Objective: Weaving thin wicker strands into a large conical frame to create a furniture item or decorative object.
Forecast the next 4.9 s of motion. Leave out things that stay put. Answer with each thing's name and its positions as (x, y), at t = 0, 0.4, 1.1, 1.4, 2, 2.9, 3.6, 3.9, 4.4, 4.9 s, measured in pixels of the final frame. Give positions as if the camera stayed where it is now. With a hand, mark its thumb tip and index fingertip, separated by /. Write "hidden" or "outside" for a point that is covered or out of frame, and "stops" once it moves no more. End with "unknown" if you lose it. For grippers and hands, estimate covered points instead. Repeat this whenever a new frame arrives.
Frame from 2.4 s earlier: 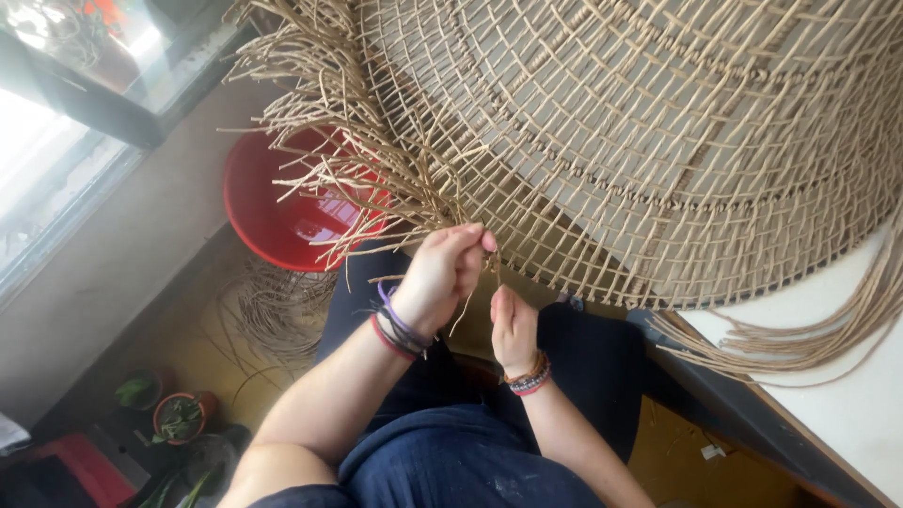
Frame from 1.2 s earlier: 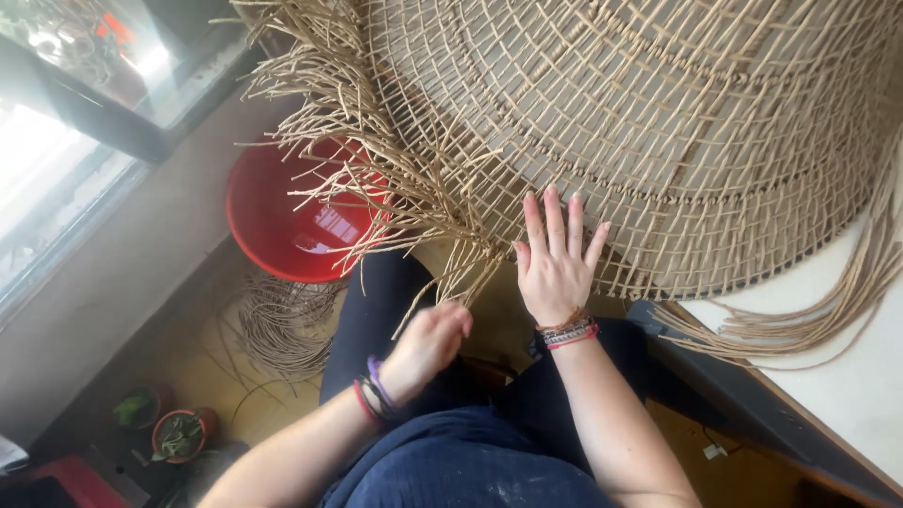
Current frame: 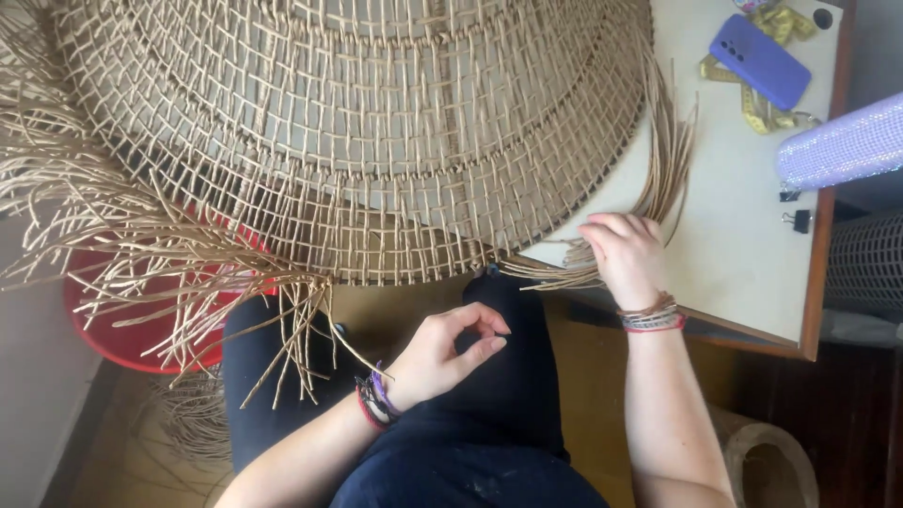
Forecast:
thin wicker strand: hidden (627, 239) (574, 324) (513, 370) (475, 335) (432, 321) (399, 274) (398, 264) (388, 267) (360, 295)
left hand: (502, 346)/(502, 334) (515, 332)/(519, 330) (521, 289)/(565, 308) (436, 244)/(456, 258) (464, 310)/(485, 308) (394, 307)/(406, 297) (406, 289)/(368, 262) (405, 289)/(371, 263) (380, 308)/(396, 319) (377, 325)/(376, 313)
right hand: (581, 235)/(579, 233) (596, 238)/(591, 235) (613, 363)/(612, 377) (606, 370)/(607, 362) (478, 315)/(486, 306) (470, 342)/(459, 336) (397, 292)/(382, 279) (392, 282)/(384, 272) (392, 310)/(396, 280) (391, 311)/(393, 306)

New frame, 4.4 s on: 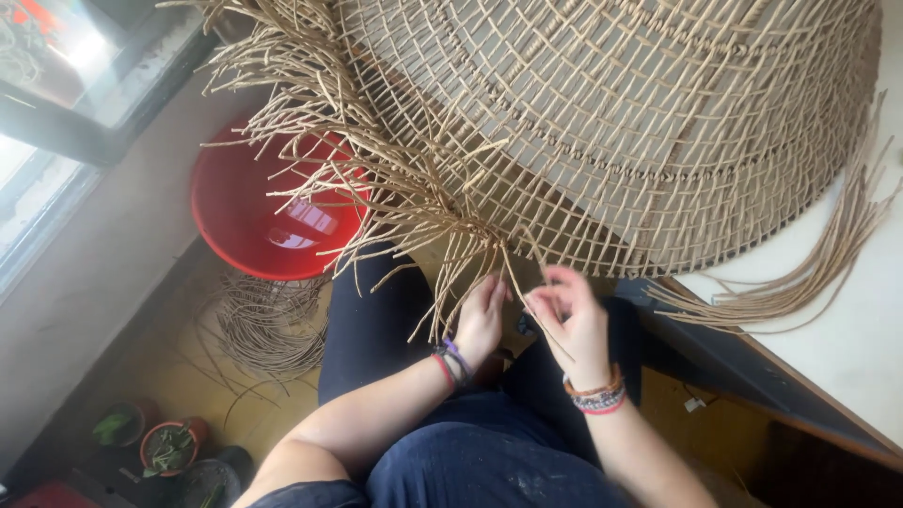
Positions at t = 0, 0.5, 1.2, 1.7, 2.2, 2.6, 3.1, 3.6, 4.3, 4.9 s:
thin wicker strand: (533, 251) (516, 268) (515, 272) (520, 264) (499, 284) (489, 281) (490, 241) hidden hidden hidden
thin wicker strand: hidden hidden hidden hidden hidden hidden hidden hidden (867, 287) (784, 436)
left hand: (502, 284)/(510, 301) (532, 304)/(532, 293) (508, 281)/(514, 305) (493, 202)/(514, 225) (506, 314)/(501, 300) (494, 302)/(488, 338) (476, 201)/(469, 246) (620, 385)/(626, 342) (694, 353)/(710, 374) (739, 297)/(777, 331)
right hand: (534, 294)/(548, 267) (533, 294)/(535, 290) (535, 291)/(535, 282) (518, 283)/(524, 289) (506, 345)/(495, 326) (524, 215)/(552, 170) (529, 212)/(564, 164) (646, 325)/(658, 302) (785, 353)/(792, 355) (838, 492)/(831, 494)

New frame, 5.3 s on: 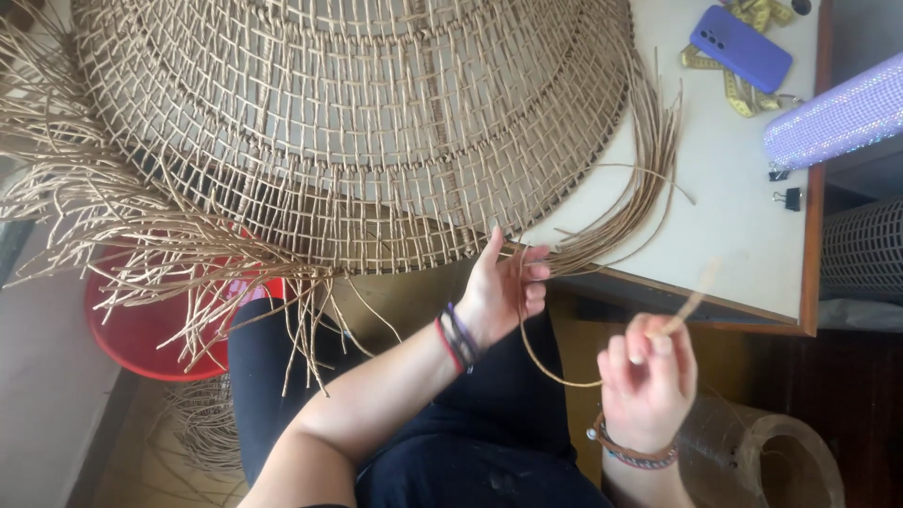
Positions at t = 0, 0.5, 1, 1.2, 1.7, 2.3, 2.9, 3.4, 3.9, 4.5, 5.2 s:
thin wicker strand: (553, 377) (472, 382) (405, 339) (393, 332) (448, 297) (390, 264) (361, 258) (352, 270) (374, 298) (355, 285) (367, 282)
left hand: (493, 226)/(544, 250) (408, 278)/(432, 331) (381, 297)/(410, 296) (348, 285)/(367, 303) (382, 280)/(399, 263) (362, 281)/(369, 270) (371, 279)/(361, 274) (376, 273)/(371, 260) (391, 354)/(381, 365) (358, 280)/(328, 257) (285, 225)/(309, 233)
right hand: (657, 338)/(650, 327) (501, 337)/(499, 331) (426, 340)/(419, 334) (429, 339)/(415, 334) (471, 327)/(468, 337) (427, 282)/(403, 271) (358, 282)/(342, 278) (342, 273)/(335, 263) (393, 319)/(380, 317) (381, 295)/(372, 298) (399, 295)/(408, 300)

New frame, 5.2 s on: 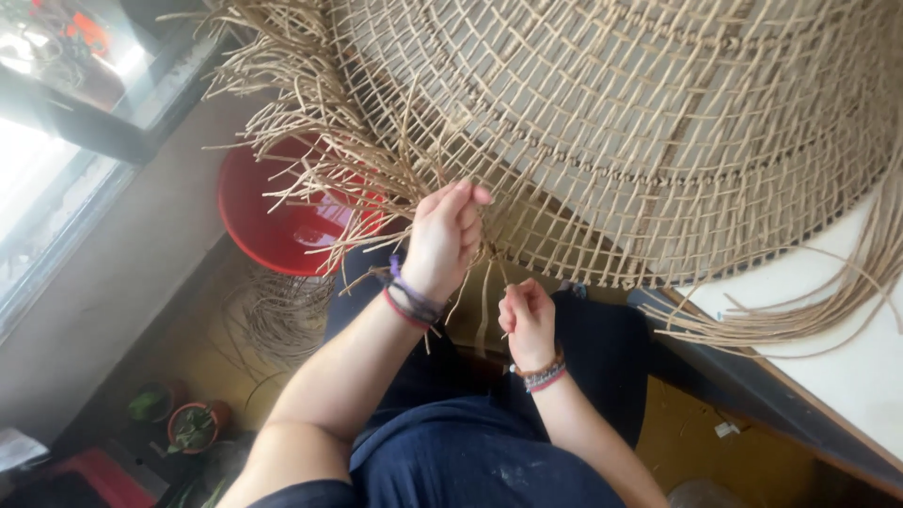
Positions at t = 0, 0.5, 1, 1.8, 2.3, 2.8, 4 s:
thin wicker strand: (499, 265) (480, 273) (454, 259) hidden hidden hidden hidden
thin wicker strand: hidden hidden hidden (662, 284) (572, 354) (561, 328) (559, 311)
left hand: (464, 182)/(484, 199) (481, 307)/(480, 314) (420, 239)/(422, 267) (566, 334)/(570, 333) (478, 211)/(493, 242) (565, 293)/(583, 285) (496, 277)/(507, 251)
right hand: (510, 286)/(517, 294) (479, 342)/(476, 320) (509, 251)/(517, 209) (677, 271)/(670, 264) (641, 399)/(627, 404) (562, 318)/(558, 321) (610, 347)/(606, 334)

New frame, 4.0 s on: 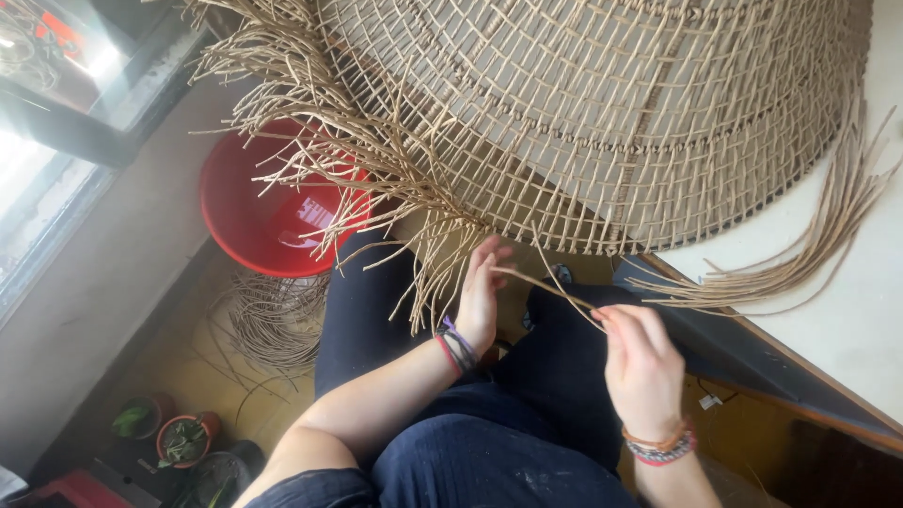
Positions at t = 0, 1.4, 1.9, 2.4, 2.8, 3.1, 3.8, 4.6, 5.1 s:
thin wicker strand: (555, 289) (503, 235) (497, 252) (503, 246) (495, 253) (485, 265) (466, 242) hidden hidden
left hand: (490, 262)/(499, 238) (516, 264)/(518, 267) (508, 274)/(485, 272) (464, 170)/(475, 202) (474, 180)/(495, 216) (465, 293)/(483, 296) (442, 249)/(429, 294) (644, 349)/(648, 347) (675, 342)/(670, 343)
right hand: (605, 321)/(601, 308) (507, 280)/(522, 292) (512, 267)/(500, 263) (508, 266)/(507, 296) (495, 285)/(486, 306) (484, 324)/(485, 321) (499, 208)/(500, 159) (768, 277)/(771, 267) (767, 263)/(765, 265)

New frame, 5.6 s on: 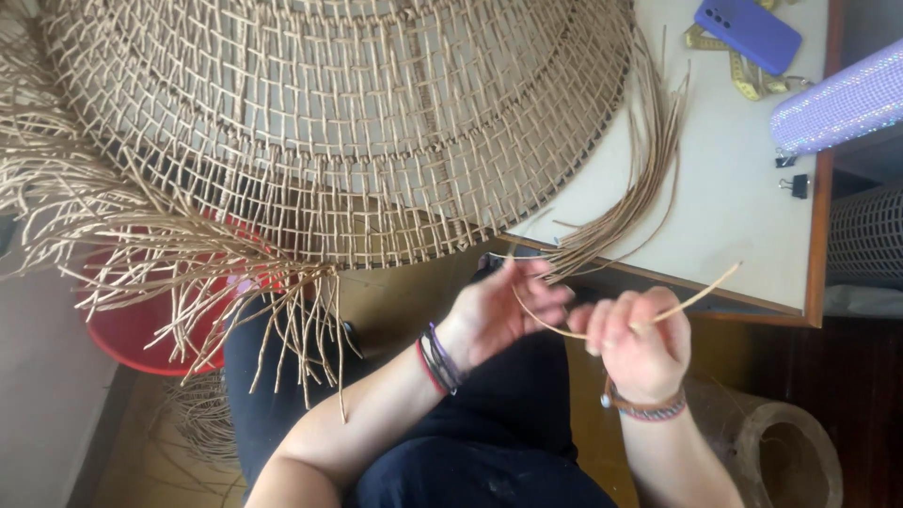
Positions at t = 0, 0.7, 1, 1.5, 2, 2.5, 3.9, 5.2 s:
thin wicker strand: (581, 336) (445, 297) (411, 302) (425, 313) (377, 275) (350, 282) (357, 288) (325, 311)
left hand: (507, 255)/(545, 265) (449, 291)/(463, 278) (400, 279)/(421, 276) (377, 300)/(393, 284) (373, 281)/(378, 270) (357, 328)/(375, 337) (300, 244)/(320, 259) (294, 311)/(308, 348)
right hand: (644, 320)/(637, 326) (466, 305)/(456, 298) (441, 328)/(431, 326) (463, 343)/(456, 344) (396, 303)/(384, 287) (370, 316)/(372, 290) (391, 301)/(395, 306) (336, 240)/(331, 189)

